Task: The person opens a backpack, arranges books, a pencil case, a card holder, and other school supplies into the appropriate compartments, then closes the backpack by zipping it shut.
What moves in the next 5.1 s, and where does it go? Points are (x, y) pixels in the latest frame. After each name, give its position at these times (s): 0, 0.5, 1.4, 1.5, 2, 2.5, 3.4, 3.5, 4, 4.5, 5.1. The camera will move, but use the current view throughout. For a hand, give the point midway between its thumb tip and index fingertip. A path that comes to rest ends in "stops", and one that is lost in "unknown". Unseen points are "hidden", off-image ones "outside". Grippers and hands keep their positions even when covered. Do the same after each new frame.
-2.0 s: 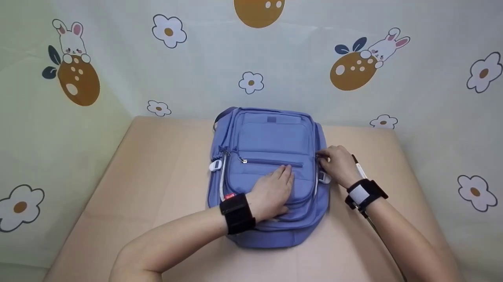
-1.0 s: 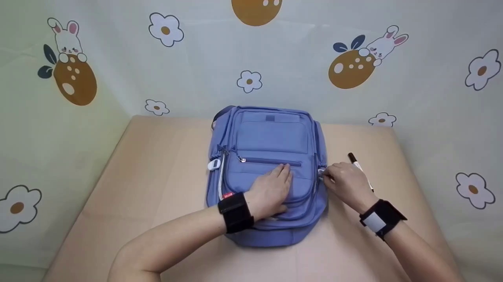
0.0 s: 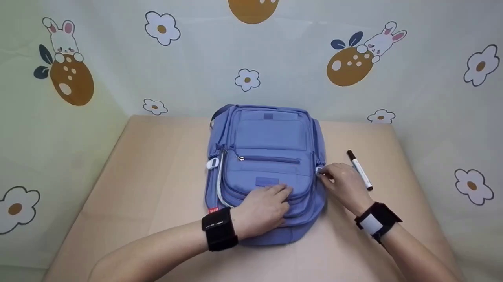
left hand: (280, 213) (280, 207) (278, 207) (277, 208) (265, 204) (265, 204) (248, 206) (245, 206) (228, 203) stops
right hand: (318, 177) (320, 182) (314, 201) (313, 201) (316, 202) (315, 214) (299, 223) (300, 224) (296, 225) (269, 224) (261, 222)

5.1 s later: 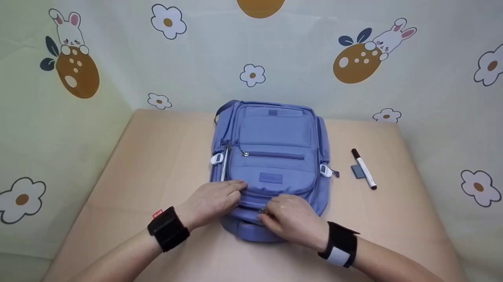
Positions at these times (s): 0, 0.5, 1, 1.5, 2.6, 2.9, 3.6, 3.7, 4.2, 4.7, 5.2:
left hand: (233, 198) (234, 199) (243, 210) (256, 213) (223, 203) (224, 203) (223, 204) (222, 202) (214, 193) stops
right hand: (264, 218) (292, 209) (288, 209) (288, 208) (287, 208) (274, 209) (259, 209) (259, 209) (261, 209) (258, 208) (244, 203)

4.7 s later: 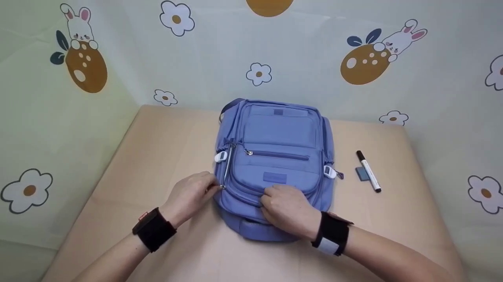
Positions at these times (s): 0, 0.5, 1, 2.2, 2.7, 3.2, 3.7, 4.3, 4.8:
left hand: (217, 190) (216, 191) (216, 179) (218, 165) (219, 154) (222, 142) (223, 141) (231, 143) (228, 146)
right hand: (261, 207) (247, 202) (249, 202) (249, 202) (249, 203) (250, 203) (250, 203) (249, 203) (259, 194)

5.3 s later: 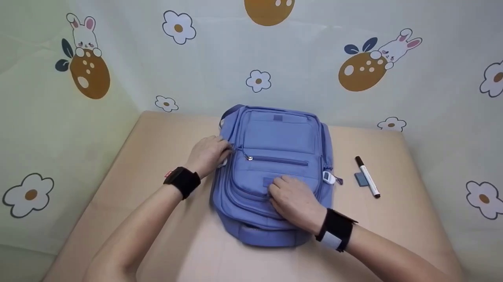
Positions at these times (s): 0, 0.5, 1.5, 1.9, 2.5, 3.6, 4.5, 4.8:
left hand: (228, 152) (226, 161) (223, 173) (223, 174) (227, 191) (234, 198) (273, 211) (277, 212)
right hand: (268, 198) (268, 198) (289, 205) (298, 205) (298, 203) (317, 193) (312, 193) (312, 192)

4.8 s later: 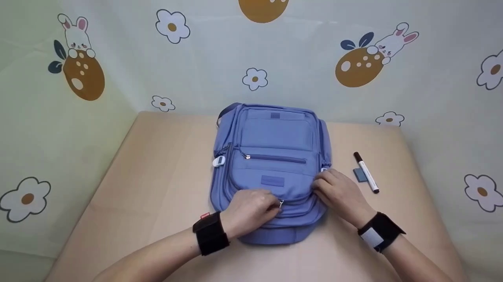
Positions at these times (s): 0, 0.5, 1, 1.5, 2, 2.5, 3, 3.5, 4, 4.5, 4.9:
left hand: (276, 211) (252, 196) (247, 196) (246, 197) (246, 197) (255, 197) (282, 202) (277, 198) stops
right hand: (310, 190) (312, 190) (289, 208) (281, 210) (304, 207) (310, 200) (311, 200) (311, 200) (322, 187) (322, 170) (322, 158)

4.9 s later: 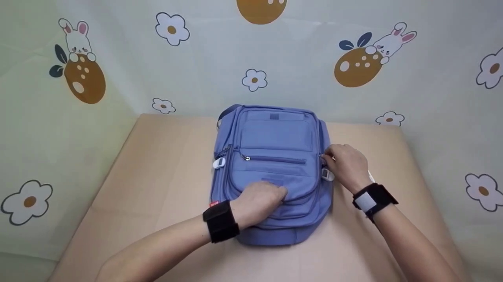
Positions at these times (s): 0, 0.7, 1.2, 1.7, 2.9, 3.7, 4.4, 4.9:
left hand: (276, 201) (279, 199) (283, 176) (261, 149) (239, 137) stops
right hand: (322, 158) (321, 163) (310, 166) (306, 154) (306, 142) (334, 151) (362, 171) (366, 173)

